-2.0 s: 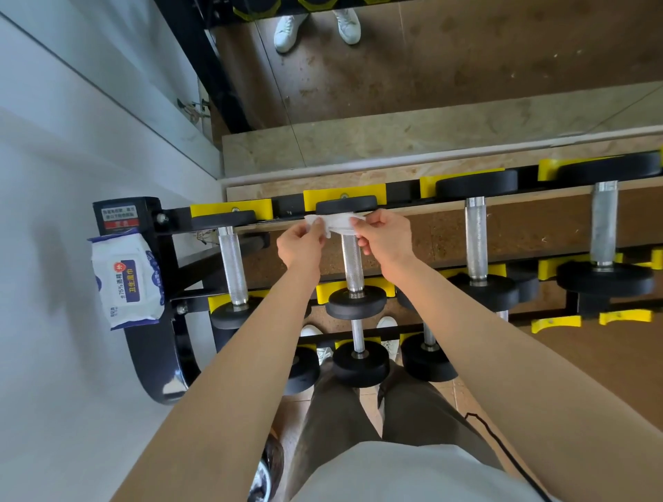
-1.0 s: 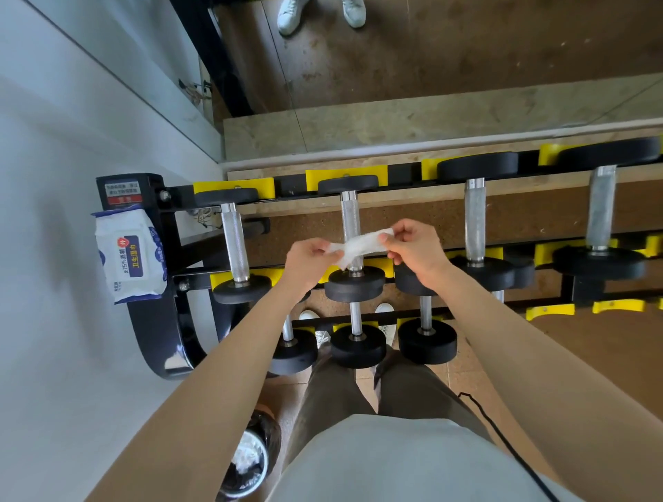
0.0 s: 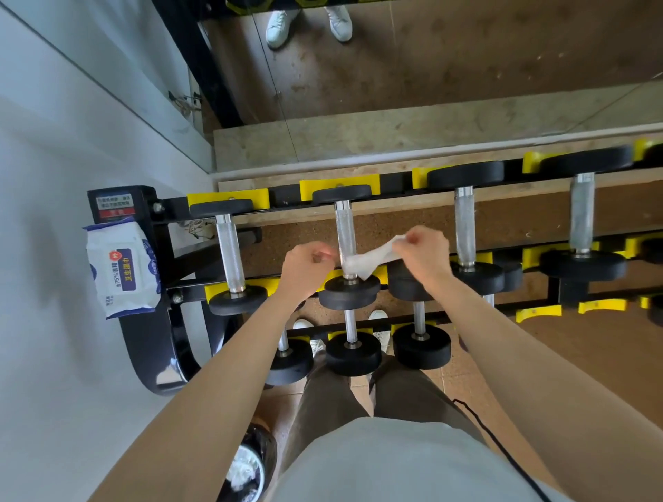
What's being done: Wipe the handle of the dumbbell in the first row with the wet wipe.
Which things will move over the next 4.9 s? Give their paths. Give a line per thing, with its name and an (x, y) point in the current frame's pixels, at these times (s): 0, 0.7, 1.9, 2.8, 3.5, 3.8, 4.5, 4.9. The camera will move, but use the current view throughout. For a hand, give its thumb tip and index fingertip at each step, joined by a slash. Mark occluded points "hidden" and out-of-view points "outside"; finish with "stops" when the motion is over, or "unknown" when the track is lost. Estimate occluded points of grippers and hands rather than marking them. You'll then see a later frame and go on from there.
white wet wipe: (371, 258) (329, 213) (361, 236) (337, 278) (459, 281) (486, 220) (476, 205) (470, 250)
left hand: (328, 261)/(336, 256) (321, 216)/(315, 214) (324, 250)/(325, 239) (318, 276)/(324, 275) (442, 279)/(447, 275) (452, 239)/(451, 231) (464, 240)/(457, 238) (479, 257)/(476, 237)
right hand: (397, 242)/(398, 247) (350, 210)/(347, 210) (378, 228)/(373, 228) (358, 269)/(359, 276) (466, 281)/(471, 267) (497, 221)/(503, 206) (483, 206)/(480, 205) (479, 257)/(472, 246)

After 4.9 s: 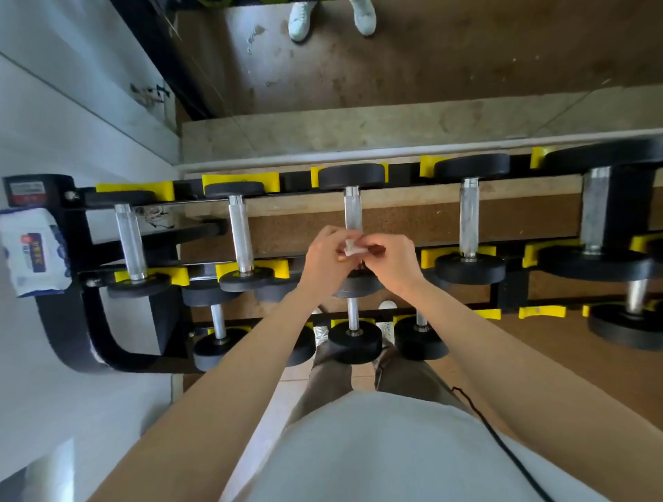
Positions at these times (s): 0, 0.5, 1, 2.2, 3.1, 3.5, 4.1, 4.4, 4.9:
white wet wipe: (353, 248) (352, 223) (346, 213) (348, 195) (344, 215) (348, 235) (360, 259) (348, 259) (401, 199)
left hand: (361, 255)/(361, 236) (347, 212)/(345, 212) (339, 207)/(339, 203) (334, 195)/(334, 208) (320, 216)/(320, 221) (325, 231)/(322, 236) (340, 259)/(335, 258) (326, 258)/(322, 255) (326, 219)/(331, 212)
right hand: (361, 255)/(356, 244) (356, 247)/(364, 227) (357, 249)/(364, 229) (364, 195)/(368, 191) (363, 212)/(367, 212) (367, 239)/(369, 233) (378, 258)/(380, 251) (364, 262)/(365, 254) (412, 202)/(413, 205)

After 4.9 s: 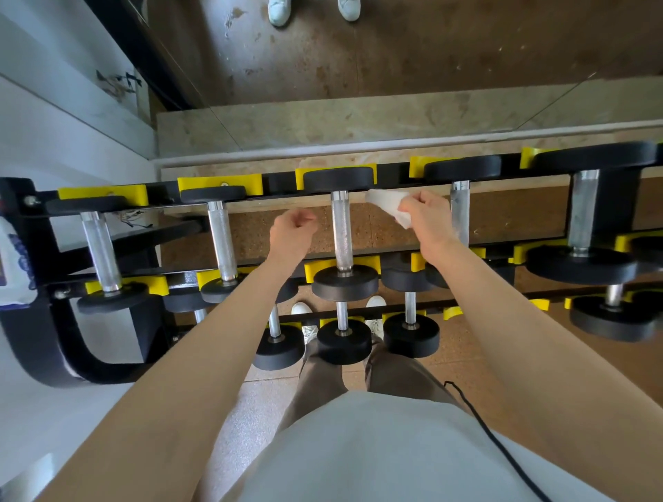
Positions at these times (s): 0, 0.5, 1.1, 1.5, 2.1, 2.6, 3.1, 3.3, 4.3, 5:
white wet wipe: (391, 203) (352, 197) (349, 198) (321, 205) (352, 226) (363, 248) (362, 264) (379, 259) (490, 220) (473, 226)
left hand: (313, 223)/(318, 217) (328, 198)/(335, 203) (326, 204)/(328, 200) (303, 210)/(306, 204) (319, 236)/(326, 233) (328, 249)/(329, 246) (326, 263)/(327, 270) (315, 259)/(321, 260) (459, 237)/(459, 230) (466, 243)/(466, 214)
right hand: (401, 206)/(403, 210) (346, 203)/(345, 195) (362, 201)/(360, 193) (353, 205)/(349, 200) (368, 231)/(366, 212) (385, 248)/(375, 243) (388, 259)/(376, 261) (402, 264)/(401, 253) (497, 214)/(497, 206) (473, 222)/(475, 217)

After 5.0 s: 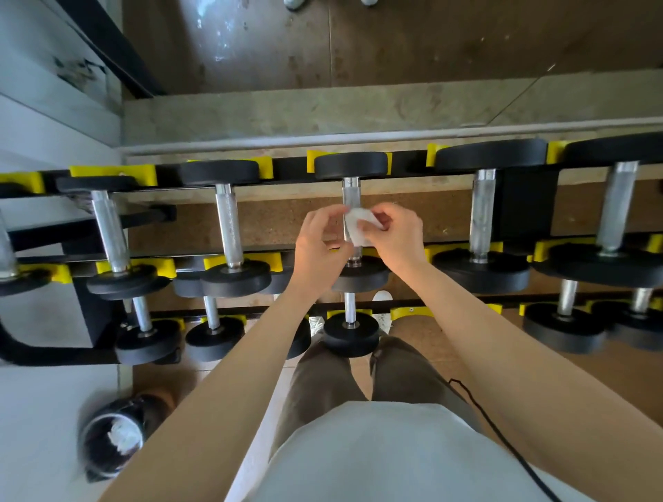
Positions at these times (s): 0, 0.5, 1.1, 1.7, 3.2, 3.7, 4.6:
white wet wipe: (362, 226) (338, 215) (337, 213) (350, 236) (350, 207) (345, 217) (339, 249)
left hand: (349, 243)/(347, 213) (326, 211)/(327, 202) (333, 213)/(335, 209) (339, 239)/(351, 243) (332, 203)/(329, 202) (317, 222)/(314, 222) (304, 250)/(307, 253)
right hand: (360, 221)/(365, 216) (356, 239)/(364, 214) (353, 241)/(362, 215) (364, 242)/(364, 217) (383, 203)/(385, 201) (371, 231)/(372, 227) (364, 260)/(366, 256)

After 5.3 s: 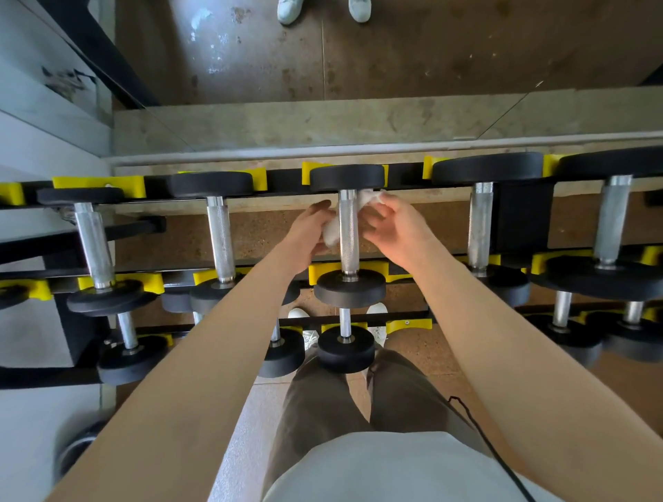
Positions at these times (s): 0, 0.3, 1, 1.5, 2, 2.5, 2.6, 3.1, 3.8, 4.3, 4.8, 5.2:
white wet wipe: (340, 219) (330, 198) (351, 201) (347, 233) (350, 269) (354, 281) (373, 272) (501, 270) (495, 245) (488, 254) (480, 218) (467, 241)
left hand: (331, 216)/(334, 211) (319, 205)/(320, 210) (317, 207)/(323, 207) (318, 239)/(321, 238) (322, 269)/(327, 272) (345, 277)/(357, 286) (366, 274)/(372, 281) (478, 279)/(482, 270) (470, 251)/(474, 236) (482, 257)/(481, 232) (467, 208)/(467, 200) (467, 246)/(461, 242)
right hand: (375, 198)/(366, 196) (362, 200)/(363, 195) (373, 204)/(379, 195) (378, 235)/(372, 229) (379, 264)/(376, 273) (380, 277)/(366, 267) (389, 275)/(377, 265) (514, 268)/(512, 255) (496, 242)/(497, 240) (487, 261)/(489, 253) (484, 257)/(488, 232) (481, 258)/(487, 235)

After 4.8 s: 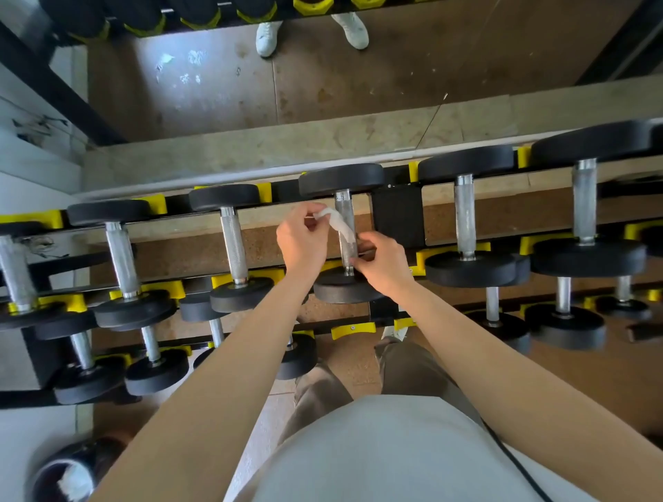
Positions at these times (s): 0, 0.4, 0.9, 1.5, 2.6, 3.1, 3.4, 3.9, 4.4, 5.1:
white wet wipe: (338, 224) (337, 245) (334, 261) (341, 222) (350, 215) (350, 241) (358, 267) (364, 266) (344, 244) (353, 215)
left hand: (324, 216)/(324, 209) (335, 249)/(334, 246) (344, 255)/(338, 255) (334, 224)/(329, 221) (323, 221)/(320, 218) (317, 250)/(324, 245) (322, 267)/(333, 265) (330, 267)/(340, 265) (329, 232)/(337, 239) (329, 210)/(340, 214)
right hand: (349, 258)/(356, 236) (349, 260)/(356, 238) (348, 260)/(356, 238) (367, 209)/(367, 198) (388, 204)/(390, 206) (385, 235)/(388, 238) (390, 265)/(396, 261) (398, 256)/(393, 252) (355, 258)/(352, 228) (364, 204)/(357, 199)

